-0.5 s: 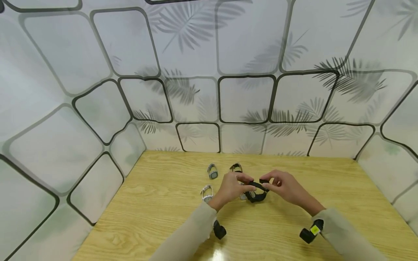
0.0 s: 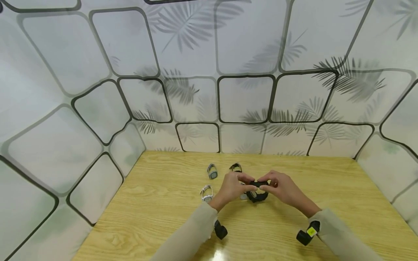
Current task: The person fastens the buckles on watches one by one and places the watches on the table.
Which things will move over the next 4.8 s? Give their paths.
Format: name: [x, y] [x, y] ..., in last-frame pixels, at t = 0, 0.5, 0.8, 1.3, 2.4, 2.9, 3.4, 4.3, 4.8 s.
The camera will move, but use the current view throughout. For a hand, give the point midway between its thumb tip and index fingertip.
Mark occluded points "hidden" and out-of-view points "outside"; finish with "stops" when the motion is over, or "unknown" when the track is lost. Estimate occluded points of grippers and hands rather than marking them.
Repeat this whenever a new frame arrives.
large black wristwatch: [257, 192] [257, 193] [258, 193] [258, 191] [261, 190] [265, 183] [268, 184] [273, 175] [269, 172]
left hand: [256, 184] [257, 185] [256, 184] [256, 184] [260, 180] [261, 173] [263, 173] [267, 173] [264, 170]
right hand: [258, 184] [257, 185] [258, 184] [262, 183] [264, 179] [272, 179] [271, 182] [278, 174] [274, 171]

